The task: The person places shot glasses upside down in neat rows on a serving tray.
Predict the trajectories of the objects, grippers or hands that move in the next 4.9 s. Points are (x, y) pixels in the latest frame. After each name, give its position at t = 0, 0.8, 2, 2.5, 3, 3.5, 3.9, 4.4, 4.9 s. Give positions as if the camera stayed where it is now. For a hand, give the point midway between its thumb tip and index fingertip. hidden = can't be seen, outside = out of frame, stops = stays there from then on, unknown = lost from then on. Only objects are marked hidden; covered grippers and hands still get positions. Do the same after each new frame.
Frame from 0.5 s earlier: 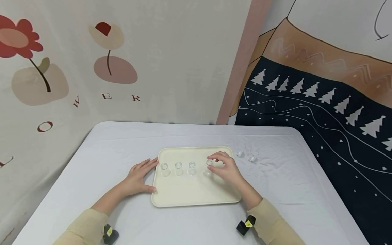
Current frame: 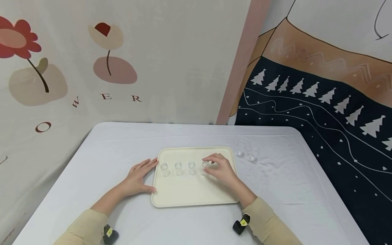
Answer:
right hand: (198, 165) (206, 163) (252, 154) (254, 155) (250, 156) (248, 158) (247, 158) (248, 158) (249, 161)

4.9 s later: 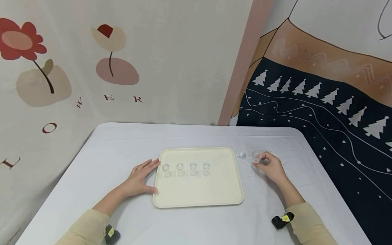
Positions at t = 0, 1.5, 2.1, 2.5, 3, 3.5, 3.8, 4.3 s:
clear shot glass: (257, 158) (231, 164) (221, 168) stops
right hand: (251, 162) (224, 161) (214, 165) (212, 167) (212, 166) (223, 161) (231, 155) (239, 150)

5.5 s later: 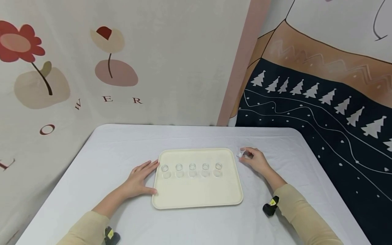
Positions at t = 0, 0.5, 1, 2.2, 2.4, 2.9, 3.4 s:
clear shot glass: (241, 153) (241, 153) (243, 152) (245, 161) (242, 163) (235, 166) hidden
right hand: (235, 154) (235, 155) (238, 156) (238, 158) (236, 160) (228, 163) unknown

